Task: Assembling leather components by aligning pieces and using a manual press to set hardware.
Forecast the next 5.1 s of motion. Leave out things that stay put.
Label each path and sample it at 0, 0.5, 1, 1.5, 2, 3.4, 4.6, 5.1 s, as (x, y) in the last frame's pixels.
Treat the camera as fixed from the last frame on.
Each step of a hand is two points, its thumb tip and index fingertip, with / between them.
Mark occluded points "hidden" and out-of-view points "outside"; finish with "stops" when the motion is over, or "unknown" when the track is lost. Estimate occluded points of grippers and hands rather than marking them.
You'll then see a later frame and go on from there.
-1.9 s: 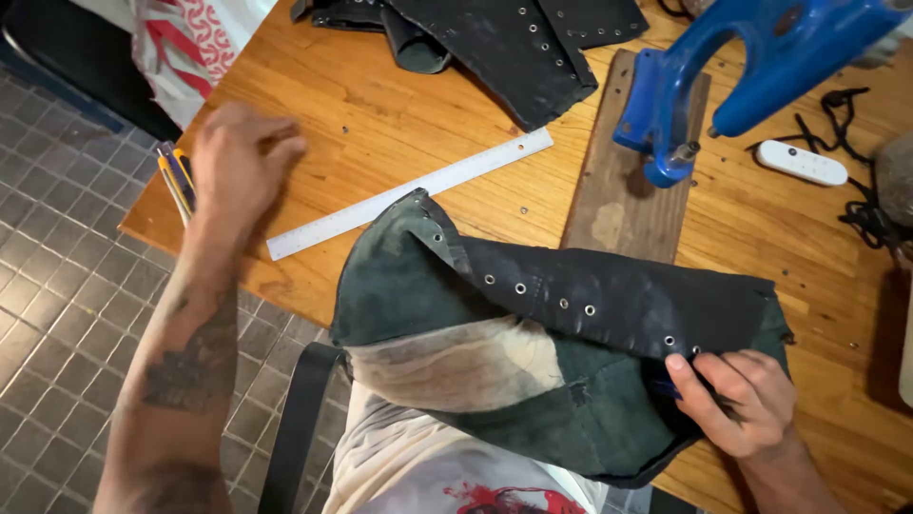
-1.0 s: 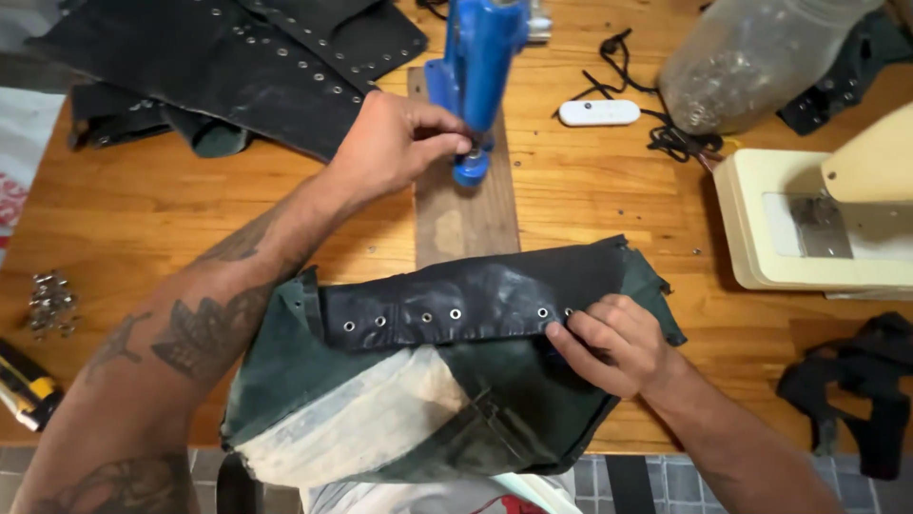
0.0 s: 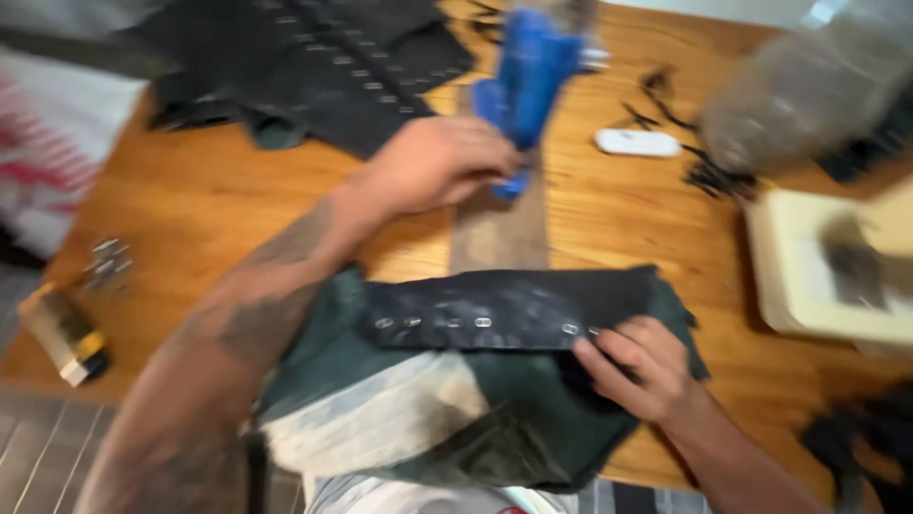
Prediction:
green and black leather panel with cream patch: (478, 378) (479, 375) (475, 368) (479, 381) (480, 381) (483, 371) (486, 324) (479, 309)
blue thread snips: hidden (576, 379) (582, 370) (581, 376) (581, 373) (581, 371) (591, 156) (592, 136)
left hand: (509, 174)/(510, 179) (512, 179)/(505, 177) (514, 149)/(516, 138) (518, 157)/(511, 157) (514, 160)/(510, 158) (467, 381)/(481, 312) (510, 198)/(515, 193) (509, 174)/(512, 169)
right hand: (592, 382)/(578, 350) (583, 382)/(573, 342) (590, 357)/(582, 333) (591, 381)/(580, 333) (588, 375)/(580, 333) (591, 376)/(580, 334) (546, 177)/(556, 175) (550, 154)/(557, 151)

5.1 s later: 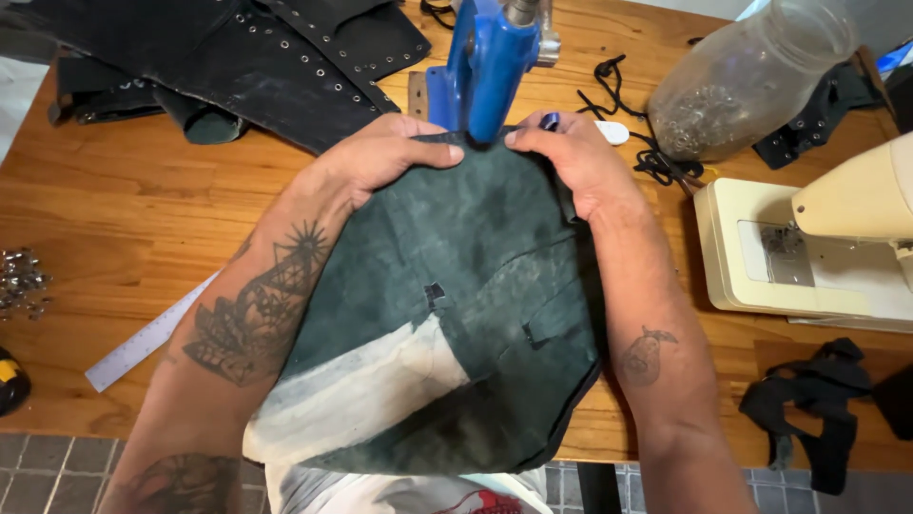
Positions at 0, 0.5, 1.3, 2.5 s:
blue thread snips: (548, 123) (541, 129) (544, 138) (534, 137)
right hand: (507, 141)/(514, 138) (503, 145)/(509, 144) (479, 160)/(487, 133) (475, 162)/(484, 152)

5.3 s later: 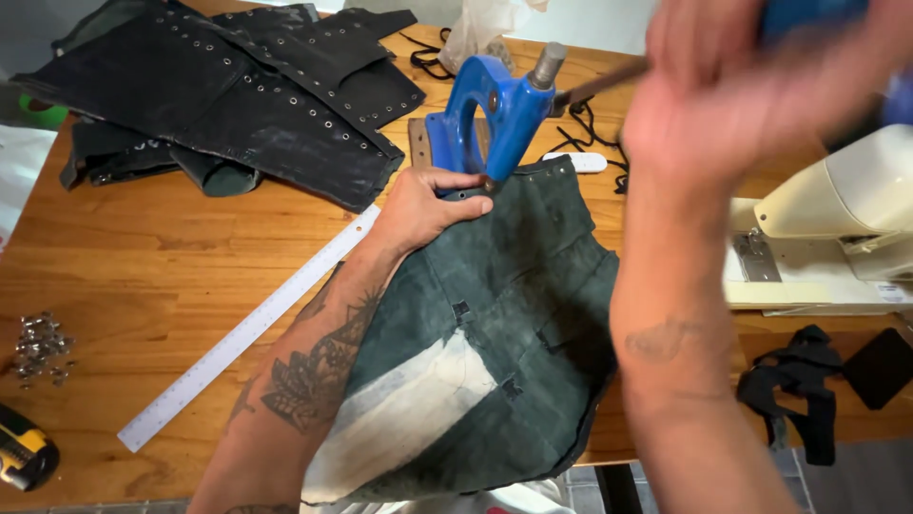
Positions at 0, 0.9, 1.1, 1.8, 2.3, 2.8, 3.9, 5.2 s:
green and black leather panel with cream patch: (468, 328) (465, 324) (464, 324) (463, 386) (460, 363) (439, 367) (460, 371) (478, 366)
blue thread snips: hidden hidden hidden (612, 249) (552, 347) (535, 371) (548, 372) (549, 365)
left hand: (490, 204)/(484, 179) (492, 206)/(484, 167) (483, 211)/(476, 149) (490, 325)/(482, 331) (463, 306)/(460, 297) (285, 311)/(297, 307) (415, 198)/(409, 192) (485, 187)/(472, 134)

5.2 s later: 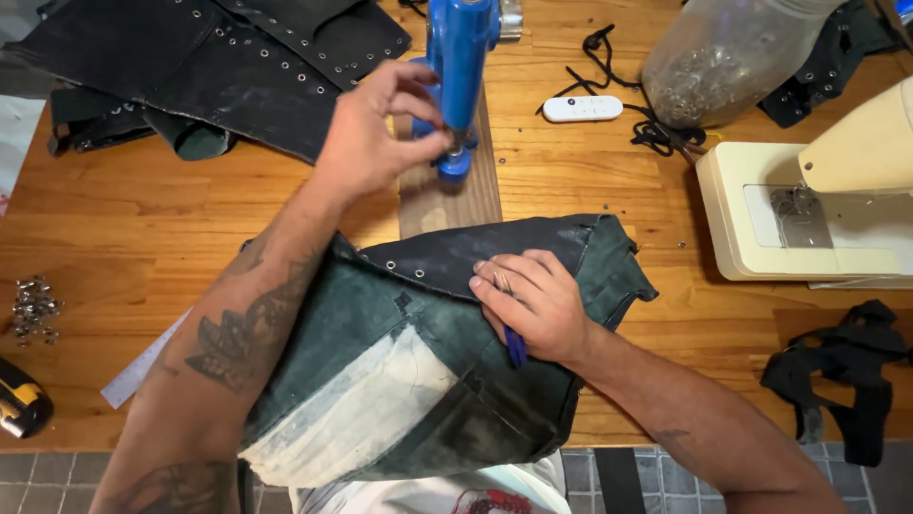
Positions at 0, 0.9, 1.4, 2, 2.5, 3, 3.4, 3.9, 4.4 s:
blue thread snips: (515, 344) (517, 342) (518, 342) (518, 342) (518, 339) (518, 340) (517, 340) (515, 350) (537, 190)
left hand: (450, 142)/(431, 80) (449, 142)/(430, 94) (457, 151)/(446, 87) (457, 143)/(446, 93) (420, 124)/(434, 79) (451, 140)/(431, 126) (444, 143)/(443, 104) (439, 294)/(438, 273) (443, 211)/(453, 215)
right hand: (480, 295)/(477, 285) (482, 291)/(480, 283) (483, 290)/(480, 281) (483, 291)/(480, 282) (484, 290)/(481, 281) (484, 291)/(481, 280) (483, 290)/(480, 280) (483, 321)/(473, 290) (482, 190)/(484, 184)

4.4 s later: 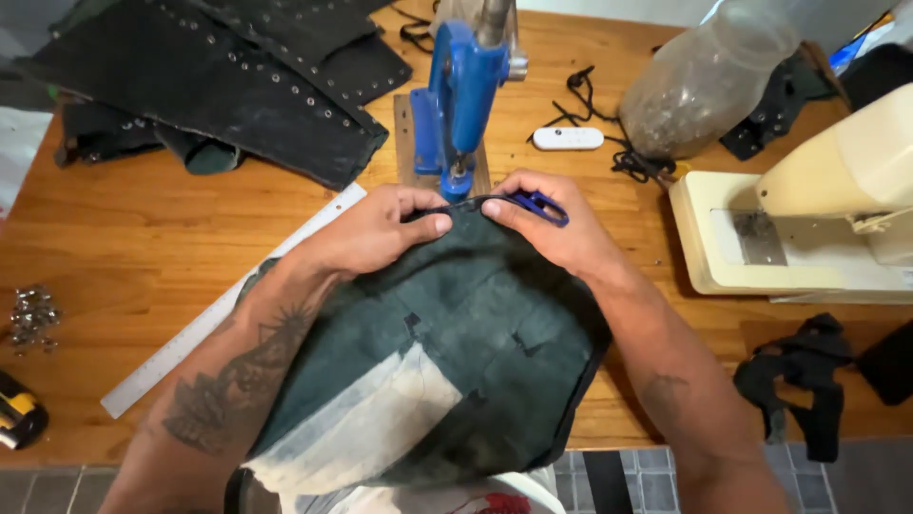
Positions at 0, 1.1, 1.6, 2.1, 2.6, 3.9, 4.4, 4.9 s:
green and black leather panel with cream patch: (435, 343) (436, 314) (433, 315) (432, 315) (433, 315) (435, 305) stops
blue thread snips: (535, 207) (540, 126) (514, 152) (519, 152) (523, 148) hidden hidden hidden
left hand: (450, 225)/(459, 229) (446, 159)/(446, 168) (435, 163)/(445, 166) (449, 173)/(449, 163) (444, 168)/(447, 164) (461, 177)/(458, 151) stops
right hand: (486, 206)/(486, 202) (478, 139)/(483, 135) (456, 162)/(461, 152) (458, 166)/(464, 148) (462, 168)/(470, 159) unknown

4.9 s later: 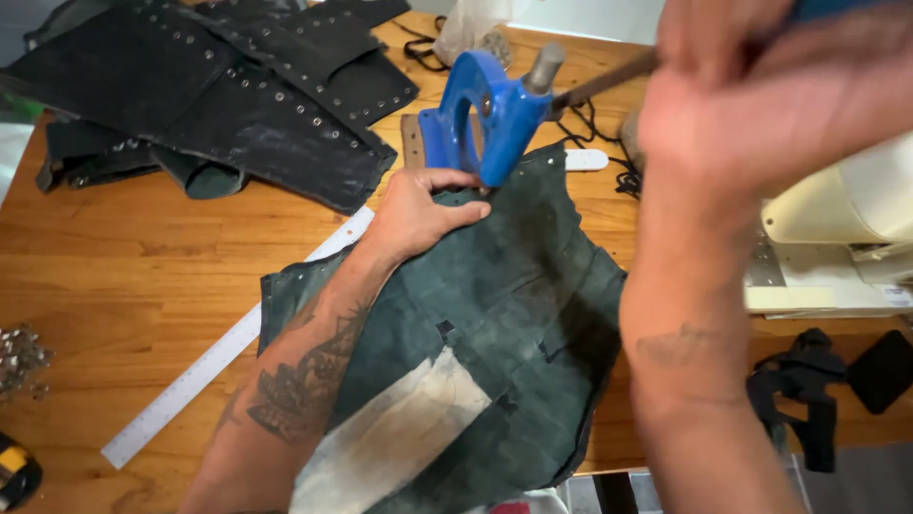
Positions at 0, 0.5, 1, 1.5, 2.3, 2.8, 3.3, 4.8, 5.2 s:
green and black leather panel with cream patch: (456, 340) (450, 341) (452, 340) (451, 340) (464, 404) (455, 423) (436, 411) (435, 411) (458, 409)
blue thread snips: hidden hidden (876, 301) (753, 341) (666, 370) (583, 348) (574, 342) (624, 342) (525, 442)
press lever with blue grip: (628, 71) (610, 136) (618, 130) hidden hidden hidden hidden hidden hidden
left hand: (484, 210)/(480, 187) (485, 215)/(479, 190) (488, 211)/(481, 187) (486, 209)/(482, 178) (494, 304)/(497, 299) (495, 382)/(491, 370) (492, 368)/(485, 363) (471, 331)/(487, 321) (484, 327)/(483, 309)
right hand: outside/(750, 92) (877, 322)/(748, 236) (869, 259)/(759, 185) (548, 65)/(544, 69) (617, 337)/(589, 298) (558, 370)/(553, 334) (536, 346)/(534, 336) (580, 338)/(566, 330) (535, 408)/(514, 380)

